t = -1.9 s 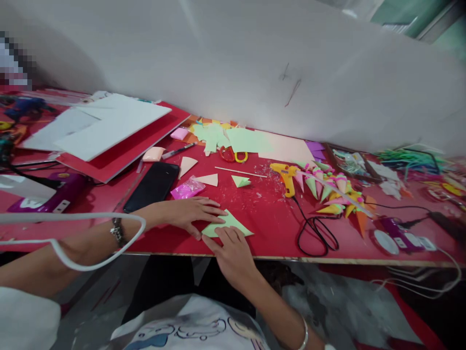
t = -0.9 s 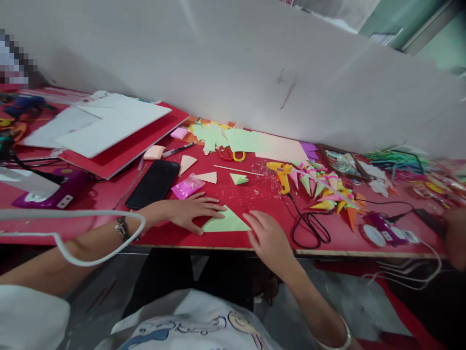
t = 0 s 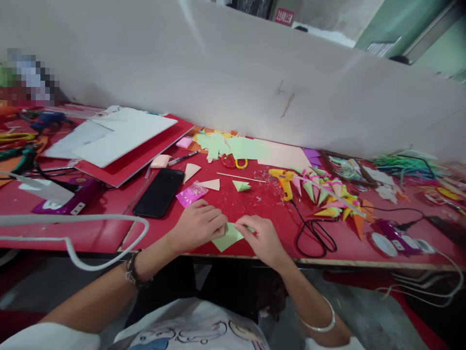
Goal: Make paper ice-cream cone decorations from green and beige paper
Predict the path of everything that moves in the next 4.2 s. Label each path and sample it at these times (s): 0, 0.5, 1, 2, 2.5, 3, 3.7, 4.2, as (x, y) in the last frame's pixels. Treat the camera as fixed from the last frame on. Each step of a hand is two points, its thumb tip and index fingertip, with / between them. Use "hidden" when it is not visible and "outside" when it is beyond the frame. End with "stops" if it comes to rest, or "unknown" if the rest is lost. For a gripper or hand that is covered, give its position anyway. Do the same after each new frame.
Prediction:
light green folding paper: (227, 236) (226, 233) (225, 236) (231, 209) (234, 208) (224, 210) (220, 228) (226, 229)
left hand: (220, 219)/(218, 225) (213, 221)/(210, 223) (220, 228)/(209, 233) (220, 211)/(220, 218) (235, 237)/(226, 198) (213, 207)/(216, 215) (214, 215)/(216, 214) (220, 218)/(221, 216)
right hand: (237, 226)/(235, 232) (239, 223)/(236, 228) (240, 223)/(236, 227) (244, 211)/(235, 208) (234, 222)/(234, 205) (243, 214)/(233, 214) (240, 235)/(228, 220) (233, 220)/(231, 224)

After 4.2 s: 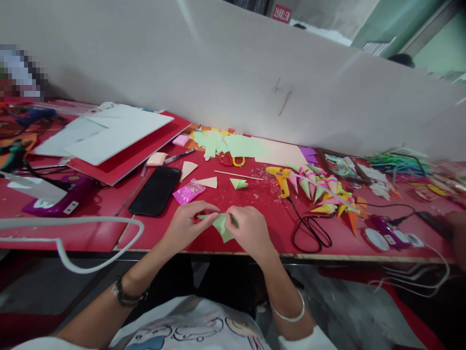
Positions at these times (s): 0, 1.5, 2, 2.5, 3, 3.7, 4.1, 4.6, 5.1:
light green folding paper: (224, 227) (225, 224) (227, 208) (217, 205) (223, 222) (224, 204) (222, 203) (224, 207) (227, 211)
left hand: (218, 215)/(219, 213) (193, 206)/(196, 211) (215, 214)/(224, 200) (212, 210)/(217, 212) (209, 212)/(210, 219) (216, 211)/(215, 215) (216, 210)/(216, 216) (218, 214)/(218, 216) (221, 220)/(223, 216)
right hand: (230, 217)/(229, 221) (245, 215)/(251, 232) (232, 214)/(226, 223) (223, 222)/(229, 205) (248, 214)/(243, 200) (242, 209)/(240, 215) (237, 211)/(241, 203) (224, 216)/(223, 215) (223, 220)/(220, 219)

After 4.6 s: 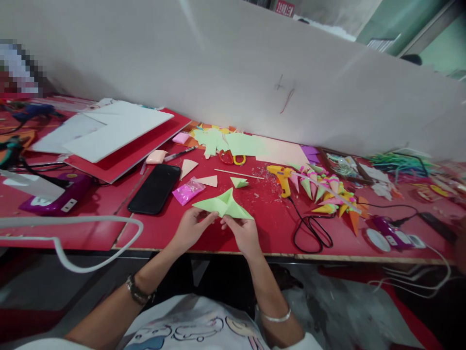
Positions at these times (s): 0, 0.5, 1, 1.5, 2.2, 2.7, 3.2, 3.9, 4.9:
light green folding paper: (224, 206) (227, 211) (226, 214) (221, 216) (216, 216) (214, 220) (214, 222) (215, 221) (219, 219)
left hand: (218, 214)/(218, 215) (221, 220)/(223, 215) (219, 218)/(223, 212) (221, 220)/(220, 216) (220, 218)/(219, 214) (222, 218)/(223, 227) (224, 220)/(224, 232) (225, 225)/(224, 237) (221, 225)/(214, 237)
right hand: (224, 215)/(222, 215) (223, 220)/(220, 219) (221, 225)/(217, 216) (219, 226)/(213, 222) (229, 215)/(232, 217) (227, 217)/(228, 220) (229, 218)/(228, 222) (229, 218)/(232, 224) (225, 220)/(224, 227)

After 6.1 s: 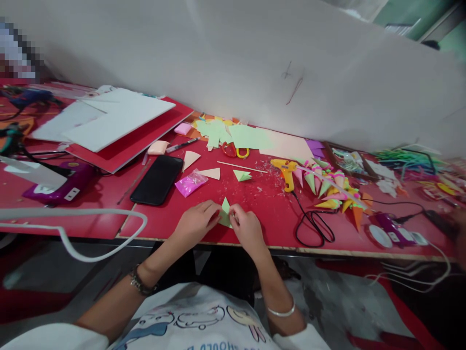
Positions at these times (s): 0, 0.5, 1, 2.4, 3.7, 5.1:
light green folding paper: (225, 213) (227, 215) (226, 221) (224, 223) (226, 223) (227, 218)
left hand: (219, 217)/(220, 214) (223, 226)/(224, 218) (218, 223)/(219, 222) (212, 217)/(218, 215) (216, 234)/(221, 230) (221, 224)/(216, 224)
right hand: (231, 215)/(230, 213) (235, 226)/(227, 216) (228, 223)/(226, 222) (231, 217)/(223, 214) (229, 238)/(221, 230) (230, 220)/(233, 226)

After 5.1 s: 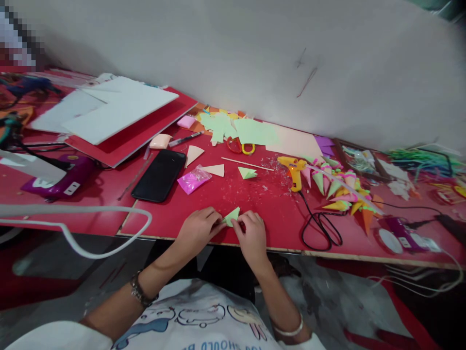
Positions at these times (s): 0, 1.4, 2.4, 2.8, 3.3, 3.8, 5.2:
light green folding paper: (232, 218) (229, 218) (226, 218) (226, 218) (226, 218) (214, 227) (234, 170)
left hand: (224, 223)/(219, 223) (220, 219)/(234, 214) (209, 212)/(217, 196) (149, 191)/(143, 166) (153, 189)/(145, 164) (172, 193)/(175, 175) (232, 167)/(226, 179)
right hand: (234, 219)/(237, 226) (237, 218)/(236, 206) (233, 257)/(233, 227) (232, 256)/(230, 224) (232, 251)/(229, 224) (215, 247)/(208, 233) (234, 165)/(236, 177)

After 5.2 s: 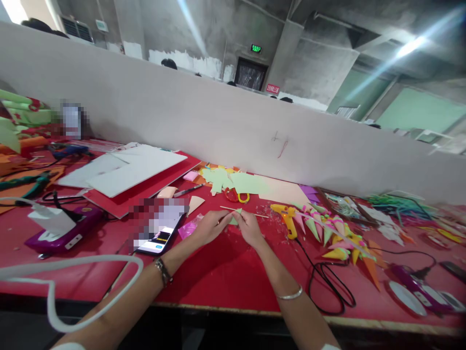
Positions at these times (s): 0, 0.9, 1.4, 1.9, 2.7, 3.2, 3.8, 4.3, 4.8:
light green folding paper: (234, 218) (234, 220) (233, 220) (226, 234) (228, 222) (211, 246) (211, 246) (215, 259) (222, 203)
thin wooden stick: (244, 212) (244, 212) (244, 212) (244, 212) (244, 212) (244, 212) (242, 216) (240, 209) (244, 197)
left hand: (232, 216)/(227, 227) (231, 217)/(224, 229) (227, 214)/(222, 231) (230, 218)/(223, 229) (225, 213)/(223, 228) (223, 210)/(222, 218) (233, 229)/(235, 238) (213, 266)/(220, 245) (225, 206)/(226, 197)
right hand: (233, 214)/(236, 225) (235, 216)/(237, 227) (234, 218)/(233, 225) (227, 225)/(233, 234) (240, 215)/(237, 210) (239, 216)/(237, 206) (239, 215)/(236, 216) (239, 212)/(233, 206) (248, 209)/(247, 205)

